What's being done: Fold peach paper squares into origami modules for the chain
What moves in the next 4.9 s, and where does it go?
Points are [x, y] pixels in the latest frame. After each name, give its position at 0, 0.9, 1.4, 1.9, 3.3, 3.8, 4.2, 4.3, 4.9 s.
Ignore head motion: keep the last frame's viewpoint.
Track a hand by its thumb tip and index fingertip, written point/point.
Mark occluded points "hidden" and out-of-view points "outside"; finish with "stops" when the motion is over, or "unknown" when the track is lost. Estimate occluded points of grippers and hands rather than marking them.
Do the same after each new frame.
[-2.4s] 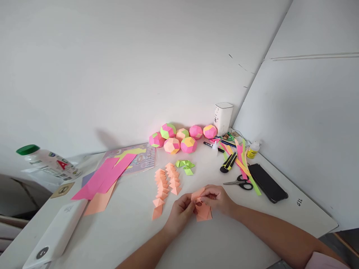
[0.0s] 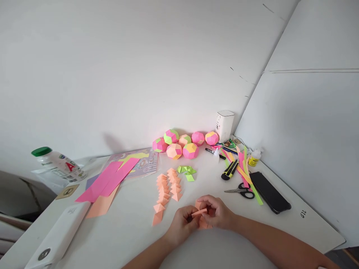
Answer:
peach paper square: [199, 212] [197, 204] [198, 202] [198, 199] [201, 208] stops
left hand: [199, 218]/[199, 222] [199, 210]/[201, 214] [200, 212]/[198, 217] [196, 204]/[190, 205] [199, 210]/[201, 202] [200, 211]/[205, 211] [199, 210]/[207, 208] [200, 211]/[207, 209] [200, 210]/[207, 211]
right hand: [203, 215]/[197, 203] [205, 214]/[198, 210] [204, 208]/[202, 205] [203, 207]/[201, 200] [201, 209]/[207, 211] [200, 208]/[203, 211] [200, 209]/[197, 212] [200, 210]/[197, 214] [202, 206]/[203, 204]

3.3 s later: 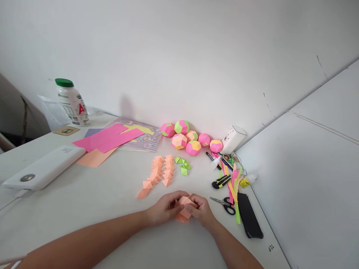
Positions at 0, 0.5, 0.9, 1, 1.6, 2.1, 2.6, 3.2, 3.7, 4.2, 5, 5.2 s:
left hand: [185, 206]/[189, 200] [187, 207]/[190, 209] [187, 206]/[193, 207] [188, 207]/[193, 208] [188, 205]/[192, 210] [188, 203]/[178, 214] [187, 206]/[176, 213] [188, 204]/[190, 209] [186, 201]/[186, 201] [186, 201]/[183, 206] stops
right hand: [187, 206]/[190, 210] [187, 204]/[187, 208] [187, 205]/[182, 207] [187, 206]/[182, 208] [188, 203]/[189, 202] [189, 202]/[188, 203] [189, 202]/[189, 204] [189, 203]/[188, 200] [188, 203]/[185, 203] [188, 203]/[185, 207] stops

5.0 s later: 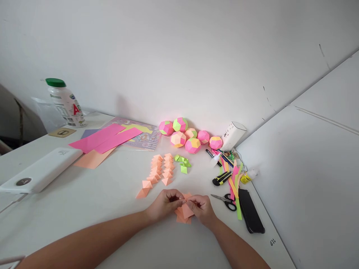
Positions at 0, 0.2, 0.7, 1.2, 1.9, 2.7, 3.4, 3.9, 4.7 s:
peach paper square: [187, 207] [187, 208] [188, 205] [188, 206] [186, 207] [186, 205] [184, 200] [182, 202] [183, 199]
left hand: [186, 200]/[184, 205] [186, 199]/[183, 204] [183, 196]/[181, 197] [181, 200]/[178, 201] [182, 206]/[178, 208] [184, 198]/[176, 201] [184, 191]/[179, 189] [183, 191]/[177, 193] [184, 200]/[188, 189]
right hand: [187, 202]/[185, 206] [188, 202]/[186, 206] [190, 199]/[188, 203] [188, 201]/[188, 207] [188, 205]/[189, 209] [192, 198]/[192, 198] [188, 202]/[191, 201] [190, 199]/[191, 194] [188, 203]/[188, 203]

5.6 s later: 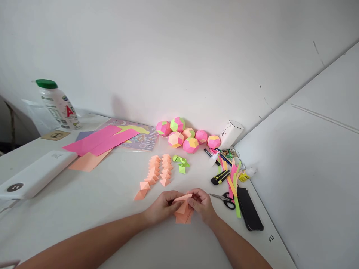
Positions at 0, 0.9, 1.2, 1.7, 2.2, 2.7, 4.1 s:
left hand: [184, 200]/[188, 205] [181, 204]/[173, 212] [182, 205]/[173, 213] [181, 204]/[174, 211] [184, 201]/[176, 210] [185, 200]/[180, 212] [182, 198]/[181, 200]
right hand: [188, 199]/[188, 196] [188, 200]/[188, 201] [188, 200]/[188, 201] [188, 200]/[189, 202] [189, 200]/[188, 199] [187, 201]/[185, 204] [189, 199]/[188, 203]

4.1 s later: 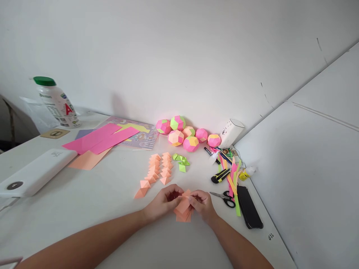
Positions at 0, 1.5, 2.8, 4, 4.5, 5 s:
peach paper square: [184, 203] [183, 201] [183, 201] [183, 195] [182, 196] [186, 196]
left hand: [182, 197]/[181, 198] [181, 201]/[177, 203] [183, 192]/[185, 188] [184, 195]/[176, 204] [185, 194]/[177, 209] [184, 193]/[182, 204]
right hand: [189, 198]/[188, 202] [186, 201]/[186, 204] [189, 195]/[188, 191] [188, 201]/[183, 203] [186, 203]/[182, 204] [186, 200]/[185, 202]

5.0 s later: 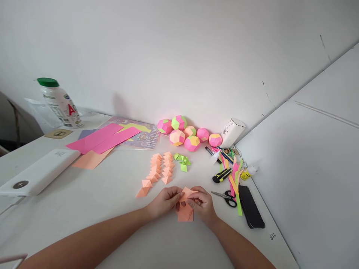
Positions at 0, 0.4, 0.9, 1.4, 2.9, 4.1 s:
left hand: [186, 192]/[184, 203] [187, 199]/[189, 201] [188, 198]/[188, 203] [187, 195]/[187, 203] [187, 196]/[183, 205] [190, 199]/[182, 206]

